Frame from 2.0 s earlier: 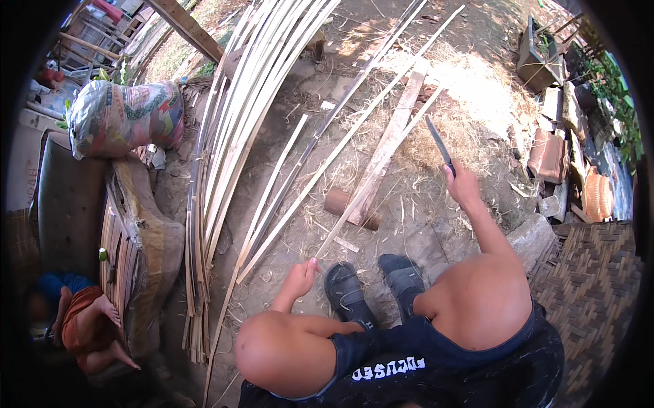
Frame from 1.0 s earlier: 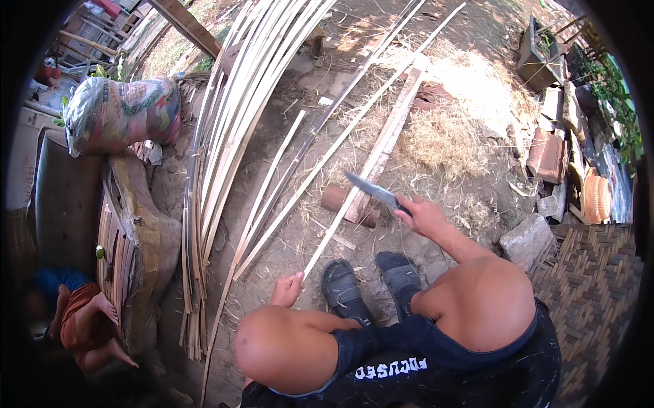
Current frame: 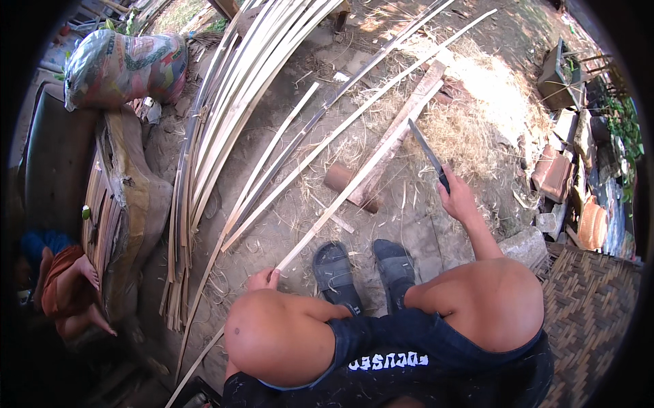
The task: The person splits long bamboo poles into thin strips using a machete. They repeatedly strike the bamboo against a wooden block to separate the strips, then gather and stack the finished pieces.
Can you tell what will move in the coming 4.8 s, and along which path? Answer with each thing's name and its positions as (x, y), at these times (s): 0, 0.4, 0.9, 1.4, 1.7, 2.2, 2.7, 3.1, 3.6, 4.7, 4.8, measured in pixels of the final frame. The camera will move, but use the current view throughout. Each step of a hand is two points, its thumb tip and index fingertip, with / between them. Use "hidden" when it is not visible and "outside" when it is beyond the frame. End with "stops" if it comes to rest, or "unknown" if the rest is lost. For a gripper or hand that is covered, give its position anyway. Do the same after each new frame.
machete: (430, 156) (452, 148) (467, 155) (460, 160) (382, 181) (388, 171) (386, 171) (447, 146) (421, 156) (434, 160) (436, 166)
long bamboo strip: (325, 218) (336, 195) (375, 145) (329, 202) (326, 210) (343, 193) (348, 184) (345, 193) (325, 214) (258, 188) (252, 170)
left hand: (282, 269)/(278, 272) (332, 203)/(328, 202) (377, 131)/(379, 148) (296, 230)/(295, 242) (291, 247)/(290, 256) (310, 231)/(312, 243) (300, 239)/(300, 252) (295, 242)/(295, 256) (320, 221)/(312, 227) (251, 194)/(256, 205) (245, 177)/(246, 186)
right hand: (437, 187)/(442, 168) (448, 174)/(456, 160) (455, 169)/(461, 161) (451, 179)/(459, 168) (398, 210)/(403, 194) (403, 200)/(408, 189) (413, 189)/(417, 180) (438, 166)/(443, 161) (430, 185)/(435, 177) (434, 178)/(436, 174) (436, 183)/(438, 179)

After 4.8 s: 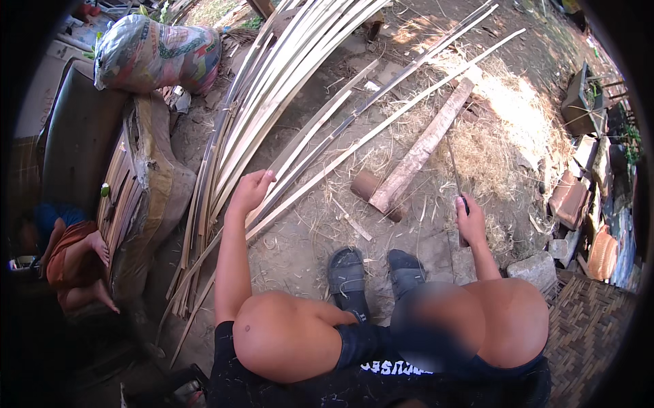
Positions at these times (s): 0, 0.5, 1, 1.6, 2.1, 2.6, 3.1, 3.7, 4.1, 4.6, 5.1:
machete: (457, 182) (448, 182) (370, 222) (398, 188) (406, 163) (395, 175) (342, 273) (360, 221) (433, 179) (400, 197) (457, 164)
long bamboo strip: (276, 169) (304, 150) hidden hidden hidden hidden hidden hidden hidden hidden hidden
long bamboo strip: (373, 132) (378, 121) (402, 92) (447, 133) (450, 130) (448, 129) (449, 130) (445, 132) (442, 129) (442, 132) (419, 142)
left hand: (268, 176)/(268, 185) (288, 198)/(282, 190) (371, 122)/(368, 132) (434, 148)/(433, 147) (441, 142)/(437, 144) (435, 146)/(436, 145) (436, 139)/(435, 143) (434, 138)/(431, 143) (350, 211)/(339, 216) (337, 232)/(339, 243) (320, 245)/(321, 253)
right hand: (455, 199)/(458, 195) (452, 206)/(456, 200) (399, 248)/(402, 228) (424, 226)/(418, 230) (417, 219)/(413, 222) (416, 218)/(411, 217) (394, 261)/(394, 263) (401, 249)/(400, 253) (438, 214)/(444, 196) (441, 202)/(446, 193) (453, 193)/(456, 190)

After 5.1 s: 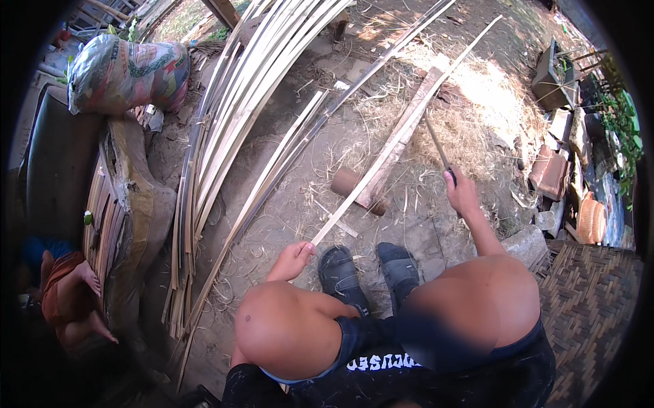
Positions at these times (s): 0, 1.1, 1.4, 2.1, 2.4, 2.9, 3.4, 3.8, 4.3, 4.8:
machete: (440, 151) (417, 164) (424, 158) (452, 148) (386, 194) (418, 167) (403, 167) (422, 159) (391, 180) (417, 164)
long bamboo strip: (401, 133) (392, 157) (379, 173) (366, 185) (358, 200) (354, 199) (338, 210) (345, 212) (328, 218) (335, 214)
left hand: (312, 244)/(313, 252) (296, 257)/(296, 270) (294, 264)/(295, 276) (308, 252)/(302, 253) (291, 269)/(284, 272) (304, 246)/(305, 256) (286, 269)/(284, 281) (298, 256)/(298, 268) (276, 272)/(275, 285) (314, 236)/(315, 247)
right hand: (439, 180)/(441, 177) (419, 192)/(421, 182) (425, 184)/(428, 175) (448, 176)/(453, 171) (418, 204)/(421, 195) (424, 195)/(426, 187) (430, 184)/(433, 176) (427, 185)/(430, 176) (414, 201)/(416, 186) (421, 192)/(424, 183)

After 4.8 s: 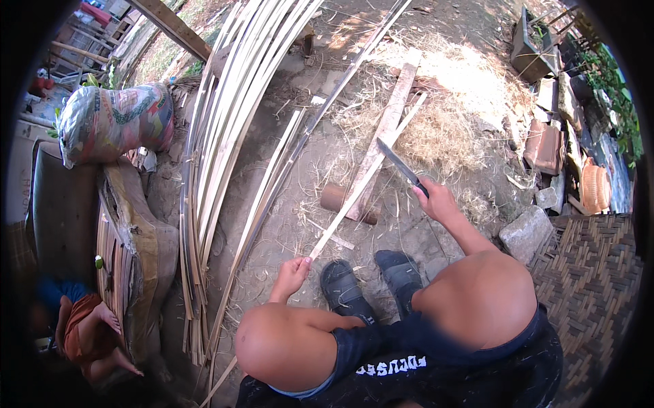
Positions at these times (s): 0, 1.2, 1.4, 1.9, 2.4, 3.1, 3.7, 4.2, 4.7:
machete: (403, 168) (402, 162) (419, 149) (383, 193) (393, 163) (419, 171) (428, 171) hidden hidden
long bamboo strip: (330, 231) (310, 265) (312, 267) (321, 251) (306, 255) (252, 220) hidden hidden hidden
small bunch of bamboo strips: (250, 212) (250, 212) (250, 212) (250, 212) (250, 212) (250, 212) (247, 223) (162, 183) (145, 280)
left hand: (313, 254)/(315, 264) (290, 304)/(294, 315) (302, 319)/(307, 329) (327, 250)/(323, 253) (313, 250)/(315, 260) (262, 205)/(254, 203) (261, 218)/(254, 217) (211, 199)/(205, 196) (205, 162)/(200, 147)
right hand: (410, 196)/(413, 186) (415, 185)/(417, 178) (429, 170)/(432, 163) (406, 218)/(406, 202) (409, 190)/(413, 183) (429, 187)/(431, 178) (436, 194)/(440, 184) (342, 98)/(342, 90) (216, 77)/(203, 103)

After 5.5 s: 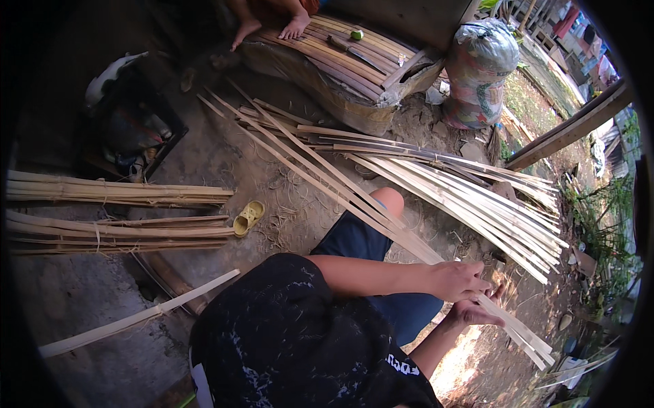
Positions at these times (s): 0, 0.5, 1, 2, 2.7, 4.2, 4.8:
small bunch of bamboo strips: (393, 231) (393, 239) (361, 235) (341, 243) (322, 235) (362, 224) (419, 229)
left hand: (473, 299)/(486, 287) (292, 172)/(279, 176) (294, 166)/(308, 167) (286, 182)/(308, 192) (282, 188)/(300, 195) (264, 141)/(284, 142) (417, 203)/(432, 214)
right hand: (510, 312)/(504, 285) (522, 333)/(512, 329) (501, 351)/(492, 348) (444, 286)/(457, 274) (366, 271)/(370, 259) (468, 297)/(473, 296) (495, 260)/(485, 248)

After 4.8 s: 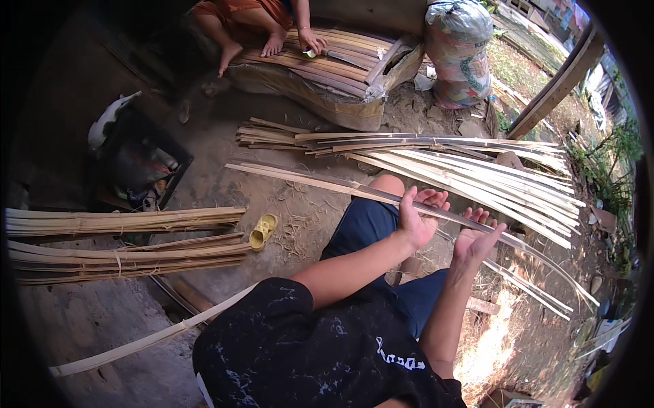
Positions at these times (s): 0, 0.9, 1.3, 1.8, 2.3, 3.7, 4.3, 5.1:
small bunch of bamboo strips: (419, 207) (426, 225) (426, 231) (459, 248) (491, 228) (447, 216) (448, 217) (456, 214)
left hand: (418, 185)/(434, 193) (358, 201)/(361, 200) (370, 222)/(367, 218) (373, 251)/(368, 231) (384, 236)/(376, 232) (358, 240)/(357, 230) (363, 250)/(362, 236) (360, 247)/(348, 237)
right hand: (508, 229)/(496, 219) (536, 243)/(533, 242) (537, 252)/(532, 247) (538, 252)/(533, 245) (547, 220)/(541, 210) (486, 208)/(474, 200) (492, 208)/(476, 199) (496, 215)/(478, 202)

